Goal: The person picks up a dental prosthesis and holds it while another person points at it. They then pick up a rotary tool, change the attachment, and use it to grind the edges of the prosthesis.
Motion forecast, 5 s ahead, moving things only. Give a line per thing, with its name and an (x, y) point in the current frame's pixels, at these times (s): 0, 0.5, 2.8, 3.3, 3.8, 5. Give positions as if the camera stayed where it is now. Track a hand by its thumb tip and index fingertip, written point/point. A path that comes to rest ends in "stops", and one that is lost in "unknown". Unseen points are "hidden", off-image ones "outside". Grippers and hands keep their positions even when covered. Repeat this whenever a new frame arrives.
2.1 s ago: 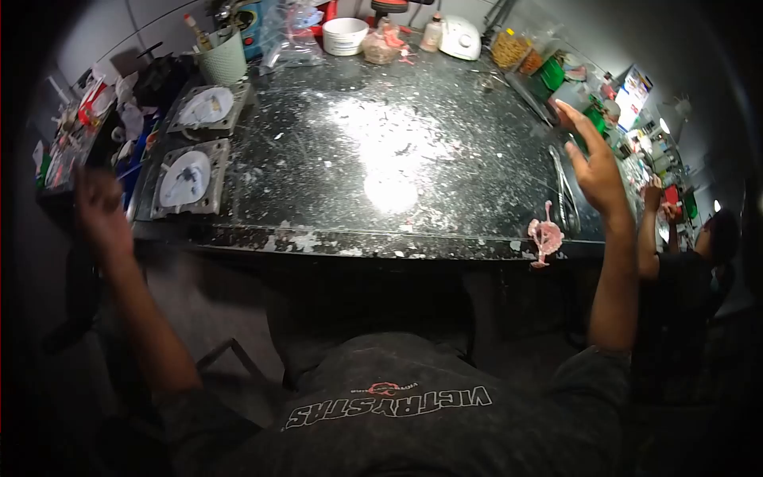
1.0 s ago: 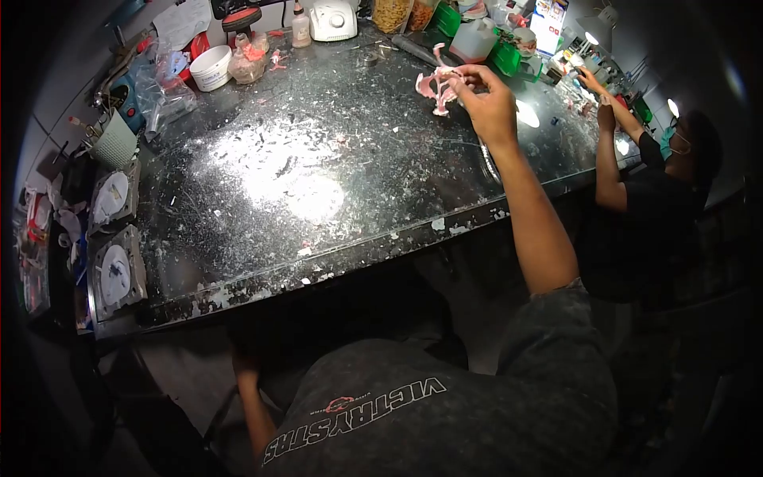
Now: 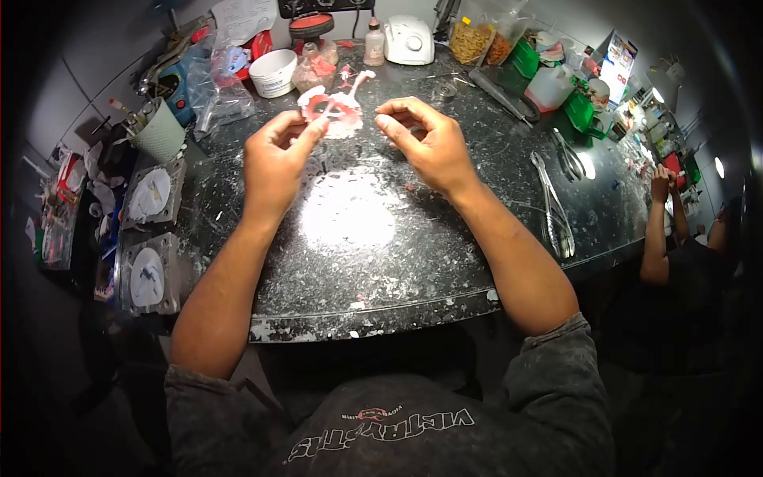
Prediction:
pink dental prosthesis: (333, 111) (337, 120) hidden hidden hidden (308, 118)
gray rotary tool handpiece: (498, 94) (498, 94) hidden hidden hidden (468, 114)
right hand: (383, 120)/(382, 115) (481, 84)/(482, 77) unknown

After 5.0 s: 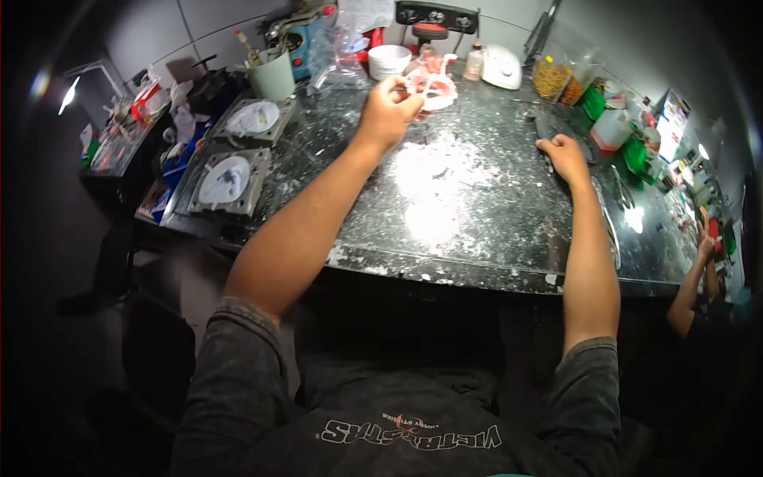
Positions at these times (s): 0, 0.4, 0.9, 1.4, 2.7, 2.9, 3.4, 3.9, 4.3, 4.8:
pink dental prosthesis: (432, 89) (427, 87) (362, 57) (181, 122) (275, 180) (165, 195) (199, 224) (325, 212) (342, 206) (330, 192)
left hand: (423, 93)/(417, 87) (420, 90)/(414, 82) (346, 69)/(345, 61) (175, 137)/(188, 102) (263, 193)/(258, 184) (161, 205)/(173, 187) (188, 227)/(197, 212) (315, 211)/(318, 196) (333, 205)/(308, 166) (290, 171)/(331, 160)
right hand: (538, 140)/(553, 152) (538, 140)/(553, 152) (547, 119)/(558, 116) (524, 236)/(531, 225) (516, 235)/(517, 230) (516, 237)/(518, 232) (543, 248)/(547, 240) (566, 255)/(577, 245) (567, 254)/(576, 244) (568, 256)/(575, 251)

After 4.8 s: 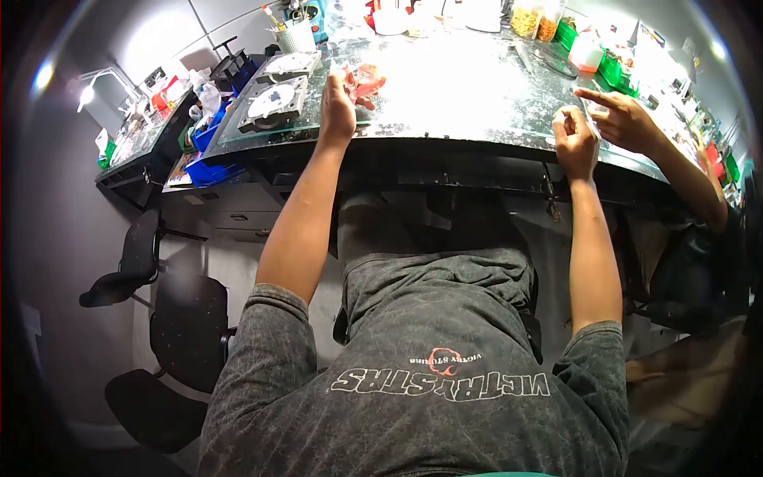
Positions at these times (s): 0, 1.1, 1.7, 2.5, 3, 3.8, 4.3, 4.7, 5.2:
pink dental prosthesis: (364, 85) (351, 74) (356, 76) (433, 14) (437, 35) (448, 39) (445, 40) (453, 43) (463, 43)
gray rotary tool handpiece: (522, 55) (522, 55) (522, 55) (522, 55) (524, 57) (529, 36) (524, 43) stops
left hand: (334, 67)/(361, 65) (326, 64)/(356, 59) (330, 63)/(360, 60) (419, 10)/(434, 9) (431, 25)/(446, 26) (431, 22)/(454, 32) (427, 23)/(457, 33) (435, 26)/(464, 36) (439, 28)/(467, 40)
right hand: (557, 117)/(561, 113) (559, 114)/(561, 116) (565, 107)/(572, 99) (528, 58)/(542, 61) (521, 61)/(537, 66) (498, 23)/(496, 20) (488, 27)/(489, 21) stops

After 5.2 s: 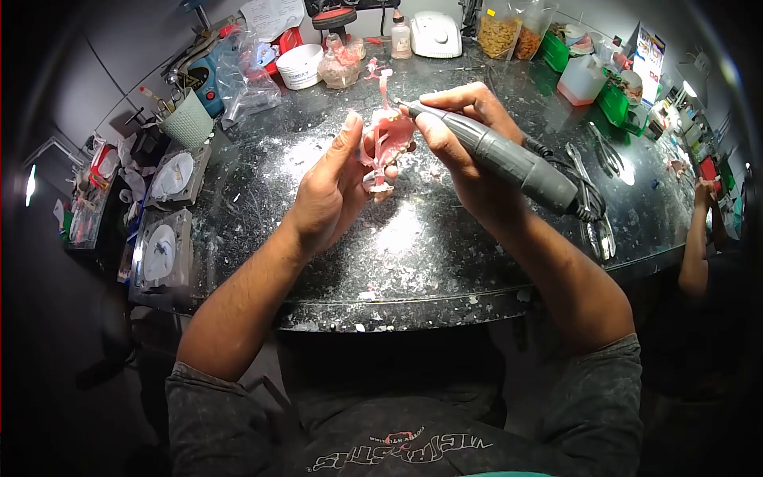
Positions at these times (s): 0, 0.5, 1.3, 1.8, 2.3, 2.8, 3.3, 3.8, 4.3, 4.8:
gray rotary tool handpiece: (498, 154) (493, 158) (487, 164) (486, 165) (486, 165) (486, 165) (483, 166) (492, 166) (487, 171) (488, 171)
metal grinding bur: (398, 101) (395, 110) (390, 113) (389, 114) (390, 115) (390, 117) (388, 117) (395, 115) (390, 118) (388, 118)
left hand: (338, 118)/(396, 124) (340, 119)/(397, 130) (340, 120)/(396, 130) (341, 120)/(395, 129) (343, 121)/(394, 129) (346, 121)/(395, 130) (348, 122)/(396, 130) (344, 126)/(392, 128) (348, 127)/(393, 130) (353, 127)/(396, 131)
right hand: (423, 121)/(430, 101) (409, 132)/(423, 110) (402, 139)/(419, 116) (401, 141)/(417, 117) unknown

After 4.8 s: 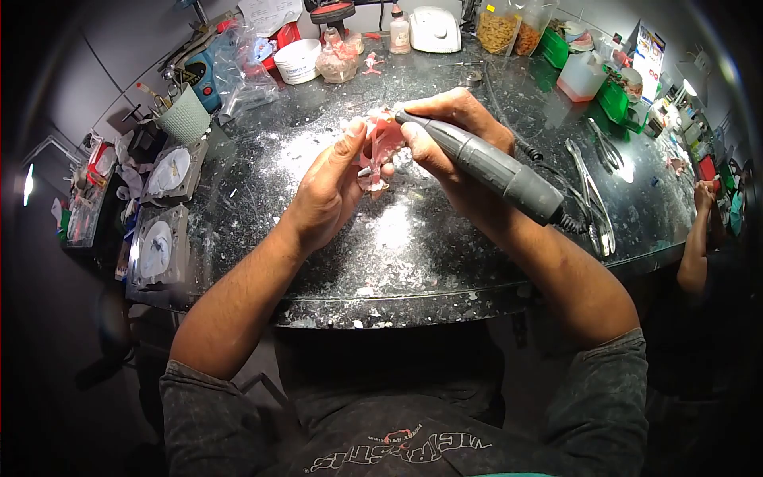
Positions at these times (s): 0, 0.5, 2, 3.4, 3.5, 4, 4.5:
pink dental prosthesis: (383, 141) (385, 136) (379, 146) (364, 135) (361, 136) (373, 121) (352, 114)
gray rotary tool handpiece: (488, 165) (489, 162) (474, 179) (478, 175) (474, 179) (483, 161) (495, 128)
metal grinding bur: (386, 111) (393, 105) hidden (414, 59) (407, 63) (418, 57) hidden
left hand: (350, 120)/(394, 124) (352, 124)/(394, 121) (345, 121)/(394, 120) (329, 103)/(388, 110) (329, 105)/(387, 110) (324, 99)/(370, 98) (340, 108)/(346, 94)
right hand: (392, 156)/(414, 109) (396, 143)/(417, 107) (396, 153)/(400, 115) (406, 127)/(416, 88) (401, 132)/(409, 94) (416, 118)/(419, 81) (428, 95)/(433, 66)

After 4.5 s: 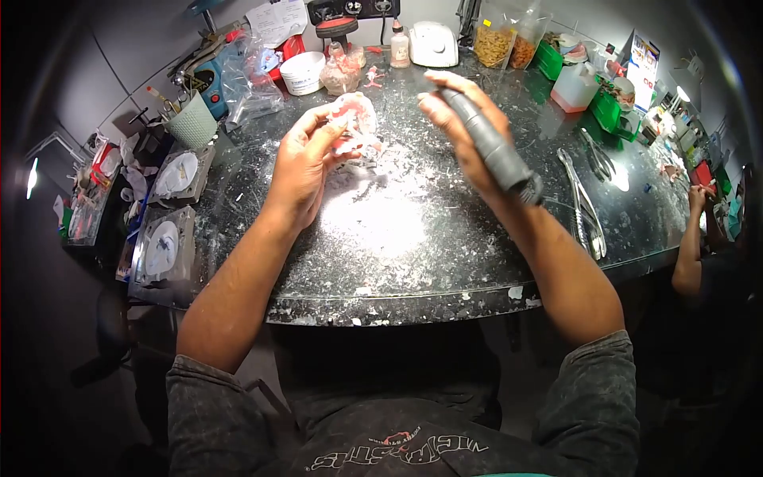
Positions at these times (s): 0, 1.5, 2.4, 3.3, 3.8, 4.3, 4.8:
pink dental prosthesis: (354, 125) (349, 158) stops
gray rotary tool handpiece: (486, 138) (439, 139) (426, 128) (441, 117) (445, 116) (436, 119) (445, 126)
metal grinding bur: hidden (427, 47) (381, 66) hidden hidden hidden hidden
left hand: (344, 119)/(349, 106) (482, 175)/(462, 199) (454, 147)/(450, 178) (456, 125)/(444, 150) (457, 128)/(444, 152) (452, 126)/(441, 154) (453, 132)/(444, 158)
right hand: (424, 108)/(430, 81) (445, 117)/(417, 138) (378, 66)/(384, 66) (486, 49)/(481, 29) (491, 45)/(489, 33) (483, 50)/(477, 30) (490, 45)/(476, 34)

